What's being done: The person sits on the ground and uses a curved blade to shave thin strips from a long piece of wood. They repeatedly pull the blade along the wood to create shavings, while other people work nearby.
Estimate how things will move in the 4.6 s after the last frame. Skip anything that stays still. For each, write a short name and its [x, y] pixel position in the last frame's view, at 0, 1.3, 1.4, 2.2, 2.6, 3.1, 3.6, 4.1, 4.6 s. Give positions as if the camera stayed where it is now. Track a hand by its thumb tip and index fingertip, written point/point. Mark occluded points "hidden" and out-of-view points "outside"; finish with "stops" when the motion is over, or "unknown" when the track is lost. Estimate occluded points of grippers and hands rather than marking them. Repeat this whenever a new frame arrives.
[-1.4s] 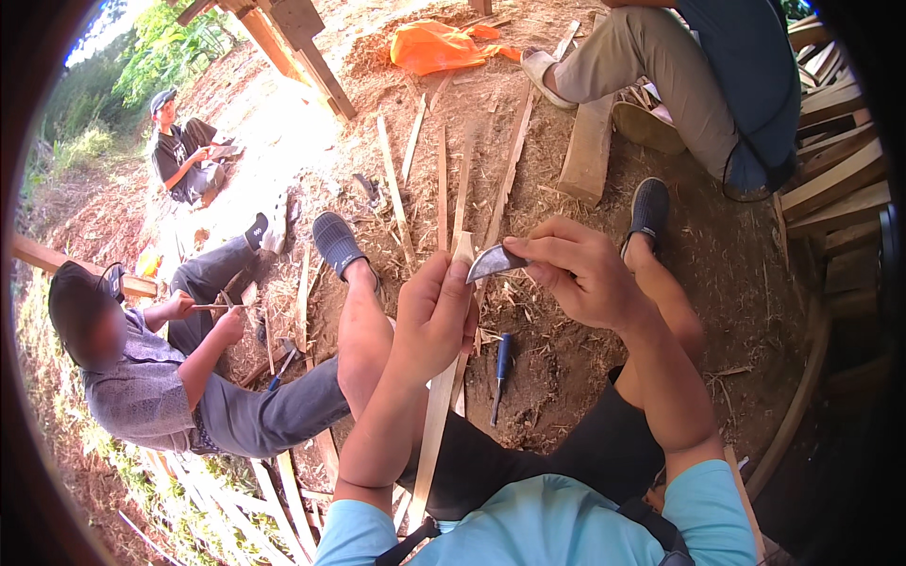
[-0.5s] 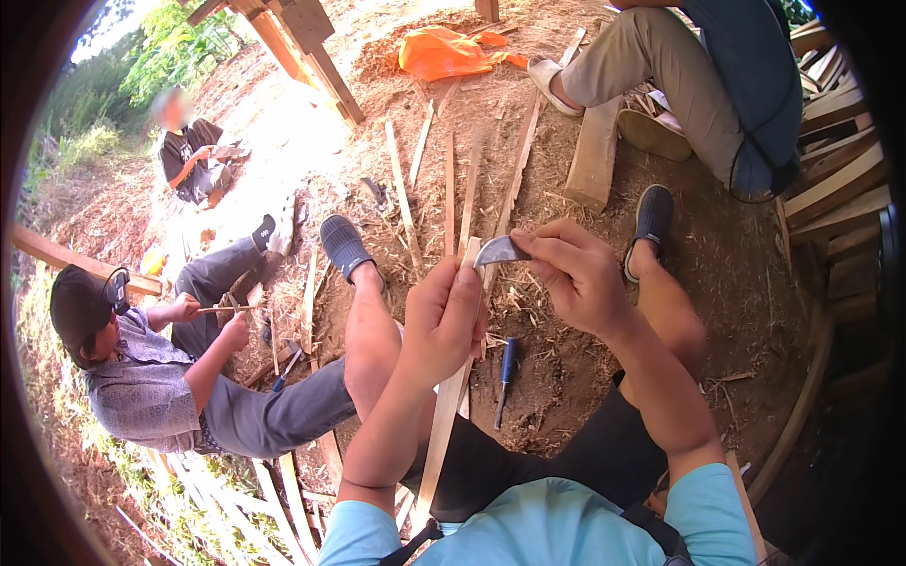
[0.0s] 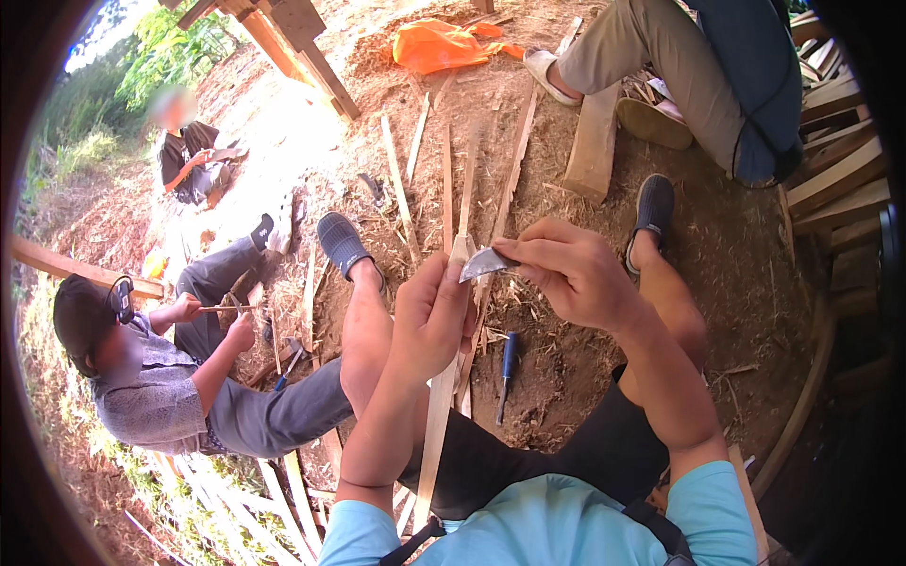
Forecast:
long tapered pale wooden strip: [442, 385] [446, 390] [436, 380] [457, 371] [445, 372] [445, 371] [467, 365] [464, 370] [475, 376]
curved-blade knife: [500, 258] [539, 177] [503, 239] [508, 229] [525, 234] [503, 243] [521, 222] [521, 237] [548, 186]
left hand: [455, 264]/[465, 293] [469, 271]/[475, 296] [445, 255]/[462, 280] [452, 252]/[479, 285] [449, 250]/[472, 283] [456, 247]/[463, 282] [465, 229]/[488, 266] [469, 240]/[492, 269] [506, 261]/[511, 286]
right hand: [525, 266]/[506, 244] [558, 207]/[547, 174] [530, 248]/[515, 219] [529, 246]/[519, 211] [549, 245]/[535, 214] [526, 259]/[511, 228] [543, 240]/[534, 206] [545, 249]/[534, 219] [567, 207]/[563, 181]

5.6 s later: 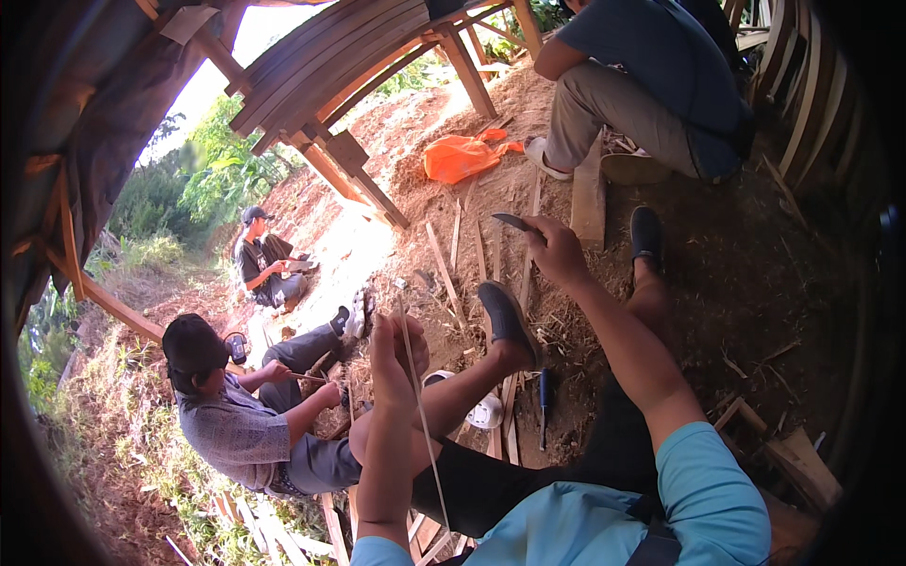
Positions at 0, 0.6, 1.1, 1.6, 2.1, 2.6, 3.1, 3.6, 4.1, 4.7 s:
long tapered pale wooden strip: [423, 419] [419, 438] [475, 322] [497, 290] [463, 286] [439, 301] [439, 330] [457, 323] [474, 322] [469, 326]
curved-blade knife: [521, 225] [553, 224] [510, 113] [534, 173] [489, 200] [493, 211] [530, 207] [499, 212] [501, 238] [485, 256]
left hand: [375, 315]/[412, 335] [392, 334]/[431, 338] [466, 199]/[494, 216] [499, 191]/[517, 205] [459, 196]/[479, 204] [479, 224]/[486, 237] [473, 262]/[482, 274] [460, 241]/[479, 245] [475, 244]/[491, 253] [460, 255]/[479, 256]
right hand: [529, 233]/[526, 220] [557, 233]/[556, 223] [533, 131]/[520, 111] [552, 181]/[537, 163] [516, 211]/[491, 186] [514, 221]/[498, 199] [541, 221]/[531, 200] [518, 229]/[503, 204] [529, 257]/[503, 228] [521, 270]/[488, 245]

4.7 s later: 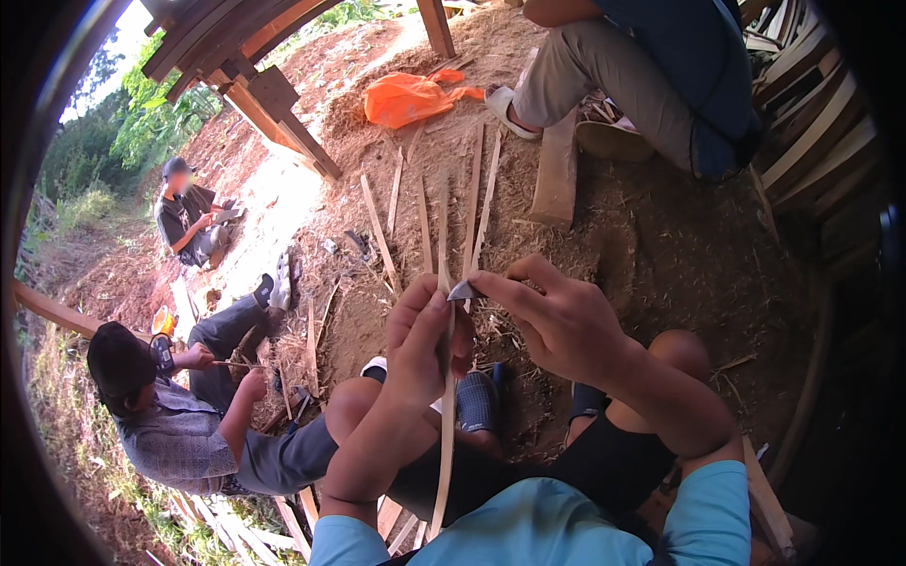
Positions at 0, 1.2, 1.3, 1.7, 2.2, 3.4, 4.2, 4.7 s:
long tapered pale wooden strip: [449, 405] [465, 406] [464, 407] [465, 408] [463, 399] [452, 392] [456, 385] [454, 385]
curved-blade knife: [469, 289] [484, 295] [482, 296] [487, 293] [505, 287] stops
left hand: [432, 290]/[460, 292] [459, 302]/[471, 297] [458, 304]/[469, 298] [467, 314]/[473, 298] [470, 305]/[469, 294] [461, 297]/[460, 293] [436, 301]/[458, 288] [436, 295]/[461, 293]
right hand: [517, 310]/[478, 279] [517, 311]/[498, 279] [515, 312]/[498, 278] [514, 311]/[500, 277] [520, 309]/[512, 264] [515, 319]/[504, 270] stops

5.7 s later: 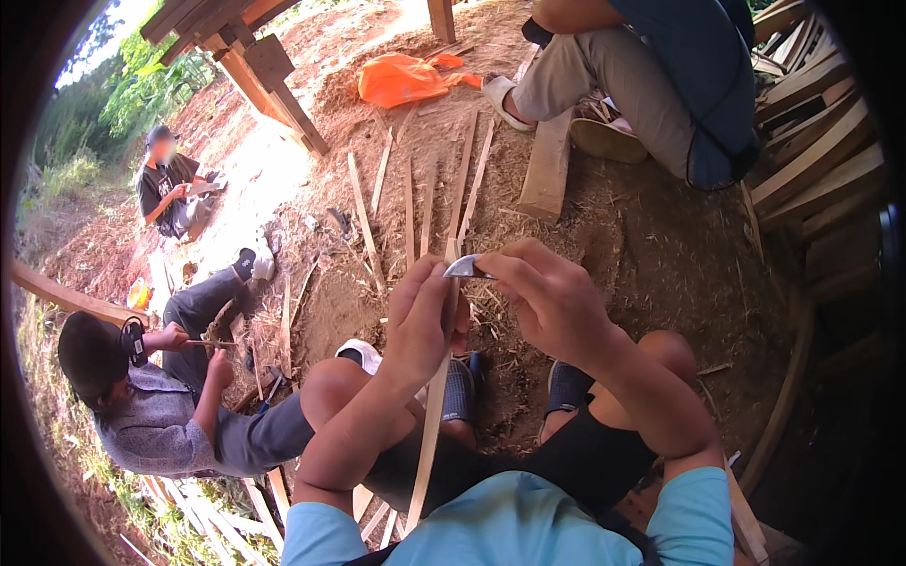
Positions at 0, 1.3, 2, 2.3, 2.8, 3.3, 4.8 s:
long tapered pale wooden strip: [436, 393] [436, 385] [446, 386] [465, 408] [422, 382] [423, 389] [458, 423]
curved-blade knife: [476, 266] [475, 280] [478, 280] [501, 217] [475, 254] [452, 273] [525, 175]
left hand: [437, 268]/[463, 280] [432, 265]/[453, 278] [438, 273]/[458, 282] [487, 319]/[498, 323] [424, 263]/[449, 279] [410, 275]/[437, 295] [488, 317]/[499, 340]
right hand: [510, 287]/[483, 263] [504, 293]/[488, 274] [503, 291]/[487, 274] [534, 227]/[526, 206] [493, 266]/[483, 245] [476, 283]/[463, 266] [528, 207]/[526, 190]

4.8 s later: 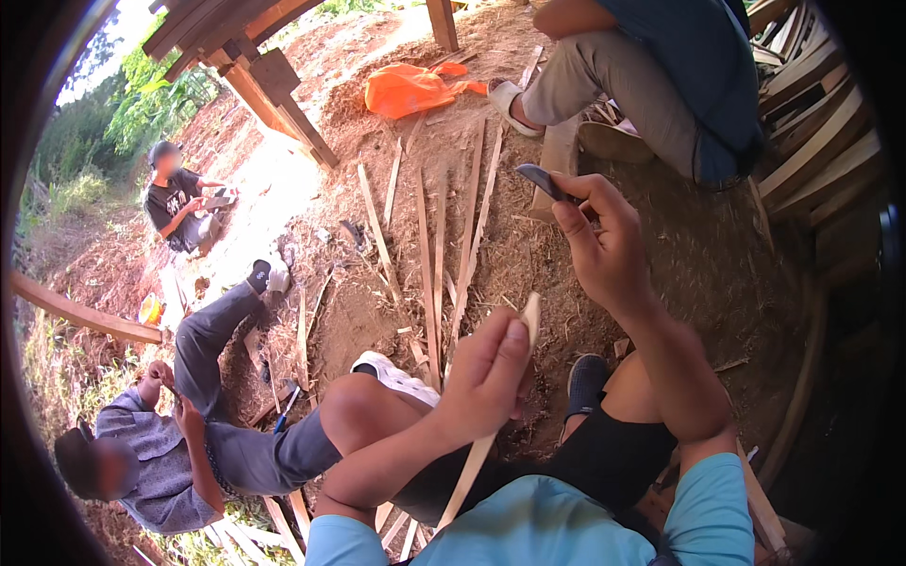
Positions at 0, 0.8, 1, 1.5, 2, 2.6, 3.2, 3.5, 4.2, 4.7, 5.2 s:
long tapered pale wooden strip: [488, 432] [470, 397] [477, 425] [442, 400] [447, 405] [458, 411] [508, 438] [460, 413] [496, 432] [454, 415] [464, 408]
curved-blade knife: [548, 183] [497, 278] [587, 164] [491, 288] [492, 288] [509, 295] [581, 168] [520, 284] [583, 164] [493, 302] [497, 269]
left hand: [517, 325]/[527, 348] [494, 311]/[498, 328] [509, 333]/[511, 348] [439, 289]/[475, 302] [458, 310]/[482, 321] [459, 295]/[491, 315] [533, 337]/[548, 363] [458, 289]/[483, 298] [504, 328]/[525, 337] [435, 296]/[469, 321] [465, 309]/[491, 325]
right hand: [552, 214]/[549, 197] [524, 266]/[518, 246] [575, 196]/[573, 179] [511, 295]/[500, 275] [523, 275]/[514, 255] [528, 307]/[518, 283] [574, 200]/[574, 180] [541, 289]/[532, 268] [578, 193]/[576, 176] [512, 312]/[499, 291] [524, 264]/[518, 244]

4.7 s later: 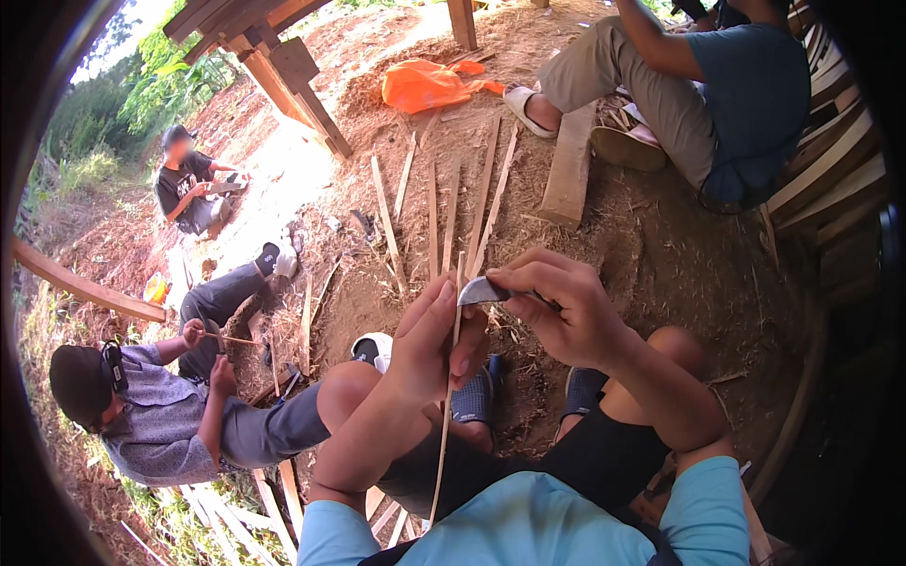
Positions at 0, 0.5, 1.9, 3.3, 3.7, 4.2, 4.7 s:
long tapered pale wooden strip: [449, 396] [458, 390] [446, 402] [430, 399] [427, 393] [438, 397] [445, 394]
curved-blade knife: [491, 289] [497, 258] [499, 277] [499, 253] [482, 264] [479, 276] [469, 246]
left hand: [436, 280]/[467, 305] [465, 293]/[488, 311] [458, 282]/[472, 298] [440, 271]/[457, 289] [429, 271]/[454, 299] [430, 284]/[458, 310] [430, 270]/[451, 295]
right hand: [510, 299]/[497, 279] [523, 254]/[518, 235] [522, 285]/[510, 262] [518, 267]/[510, 242] [496, 284]/[485, 260] [497, 287]/[483, 262] [492, 258]/[483, 232]

